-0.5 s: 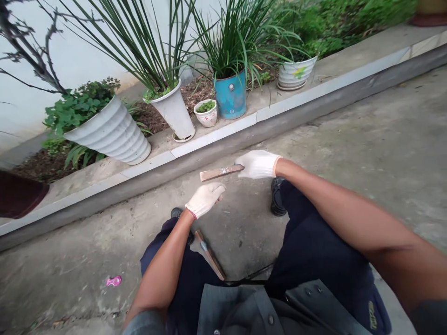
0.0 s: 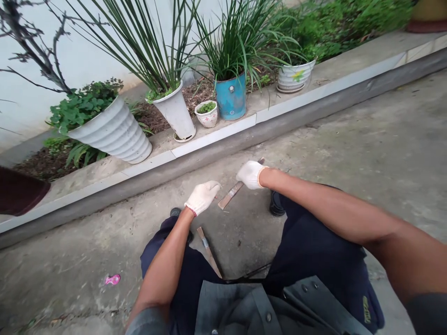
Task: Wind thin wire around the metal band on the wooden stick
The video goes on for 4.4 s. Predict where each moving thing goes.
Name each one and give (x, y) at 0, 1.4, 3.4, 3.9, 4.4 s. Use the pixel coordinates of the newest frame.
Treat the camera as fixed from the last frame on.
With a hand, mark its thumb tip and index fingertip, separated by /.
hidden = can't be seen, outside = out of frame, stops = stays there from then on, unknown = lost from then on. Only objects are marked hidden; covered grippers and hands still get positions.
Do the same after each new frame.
wooden stick with metal band: (240, 184) (234, 163) hidden (233, 171) (248, 180)
wooden stick with wire coil: (209, 251) (209, 253) (198, 237) stops
thin wire: (222, 196) (221, 176) hidden (220, 180) hidden
right hand: (250, 183)/(247, 183) (237, 168)/(239, 165) unknown

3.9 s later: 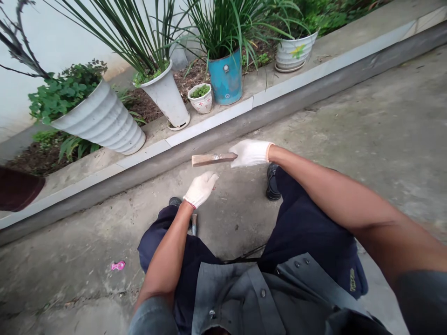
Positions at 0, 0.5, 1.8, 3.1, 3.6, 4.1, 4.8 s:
wooden stick with metal band: (228, 157) (243, 166) (226, 150) (241, 166) (231, 169) (241, 156) (228, 145)
left hand: (215, 176)/(216, 184) (218, 178)/(221, 182) (217, 176)/(218, 184) (219, 182)/(219, 190) (217, 177)/(219, 181) (222, 182)/(224, 189) (220, 180)/(224, 186)
right hand: (234, 166)/(237, 163) (248, 168)/(245, 168) (231, 160)/(234, 158) (242, 170)/(240, 168) (236, 175)/(238, 173) (242, 162)/(241, 158) (234, 151)/(236, 149)

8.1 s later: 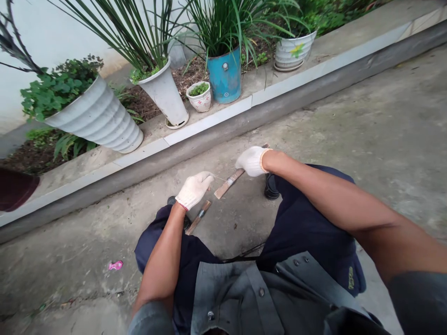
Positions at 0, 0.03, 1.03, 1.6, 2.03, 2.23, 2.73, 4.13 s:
wooden stick with metal band: (240, 171) (239, 174) (236, 180) (228, 140) (235, 180) (224, 158) (244, 168) (224, 156)
thin wire: (221, 179) (220, 179) (218, 181) (219, 160) (220, 179) (221, 181) (222, 186) hidden
left hand: (211, 178)/(214, 184) (211, 178)/(214, 184) (209, 177)/(212, 184) (221, 182)/(224, 187) (213, 178)/(216, 182) (220, 181)/(222, 189) stops
right hand: (251, 172)/(246, 173) (250, 174)/(246, 175) (248, 179)/(244, 180) (237, 143)/(235, 142) (247, 181)/(245, 181) (232, 165)/(232, 163) (246, 172)/(245, 170) (231, 162)/(231, 161)

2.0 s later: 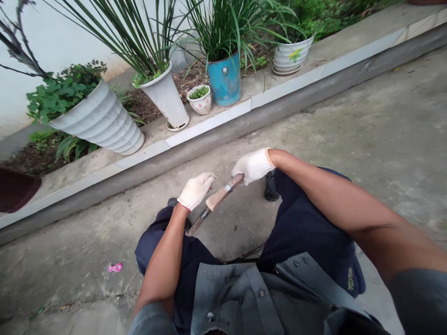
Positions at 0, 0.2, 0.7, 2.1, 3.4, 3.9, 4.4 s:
wooden stick with metal band: (235, 181) (224, 159) (244, 169) (224, 158) (240, 167) (223, 154) (237, 176)
wooden stick with wire coil: (202, 218) (203, 216) (205, 221) (196, 220) stops
left hand: (213, 180)/(216, 183) (220, 182)/(222, 190) (216, 182)/(219, 187) (219, 181)/(221, 188) (216, 182)/(219, 185) (219, 183)/(221, 188) (212, 179)/(215, 184)
right hand: (246, 182)/(244, 182) (232, 167)/(232, 165) (246, 174)/(245, 172) (230, 163)/(231, 163) (246, 167)/(243, 167) (229, 163)/(232, 160) (247, 176)/(243, 177)

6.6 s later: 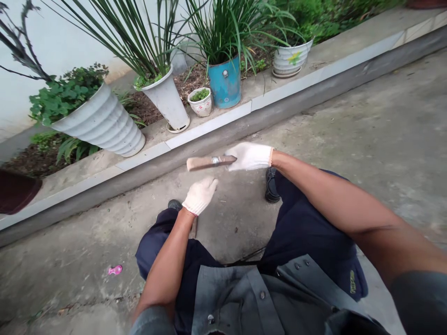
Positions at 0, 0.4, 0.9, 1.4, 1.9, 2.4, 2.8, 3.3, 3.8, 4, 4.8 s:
wooden stick with metal band: (225, 160) (238, 160) (232, 177) (234, 148) (233, 182) (225, 149) (233, 177) (225, 154) (239, 184) (227, 168) (233, 179)
wooden stick with wire coil: (195, 224) (195, 225) (195, 222) (196, 224) (196, 214) (191, 213) (194, 211) (195, 216) (192, 213) (192, 214) (191, 217)
thin wire: hidden hidden hidden (220, 169) (214, 179) (213, 165) (220, 181) (217, 167) (225, 185) hidden hidden
left hand: (215, 182)/(218, 186) (218, 184)/(221, 187) (214, 184)/(217, 184) (221, 189)/(222, 196) (205, 175)/(207, 182) (215, 178)/(216, 187) (211, 179)/(212, 186) (220, 180)/(222, 190) (216, 180)/(215, 184) (221, 181)/(222, 186) (216, 180)/(218, 185)
right hand: (231, 169)/(233, 166) (244, 162)/(242, 162) (243, 180)/(242, 179) (240, 153)/(238, 152) (242, 183)/(243, 180) (226, 154)/(227, 152) (240, 175)/(238, 175) (225, 157)/(227, 156) (250, 183)/(246, 184) (229, 176)/(234, 174) (238, 184)/(239, 182)

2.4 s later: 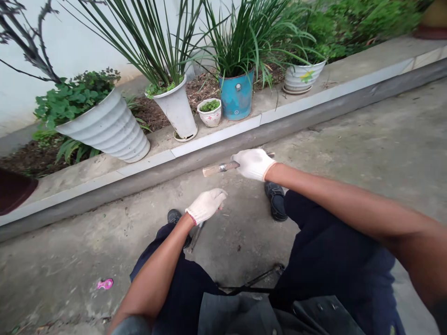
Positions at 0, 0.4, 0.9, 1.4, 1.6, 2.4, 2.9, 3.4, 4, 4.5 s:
wooden stick with metal band: (236, 164) (243, 193) (235, 168) (250, 202) (239, 185) (244, 198) (253, 173) (238, 177) (247, 200) (241, 168)
thin wire: (223, 180) (229, 198) (227, 182) (234, 202) hidden hidden hidden hidden (232, 198) (233, 184)
left hand: (225, 195)/(225, 204) (221, 195)/(221, 202) (231, 197)/(231, 208) (225, 196)/(224, 200) (231, 199)/(231, 202) (226, 197)/(226, 202) (231, 201)/(232, 204) (230, 199)/(230, 201) (225, 196)/(225, 199) (232, 204)/(231, 206)
right hand: (237, 169)/(238, 167) (251, 192)/(248, 192) (236, 172)/(237, 170) (263, 202)/(258, 203) (241, 194)/(246, 192) (251, 203)/(251, 201) (256, 177)/(253, 177) (239, 188)/(244, 185) (260, 203)/(257, 202) (243, 172)/(245, 172)

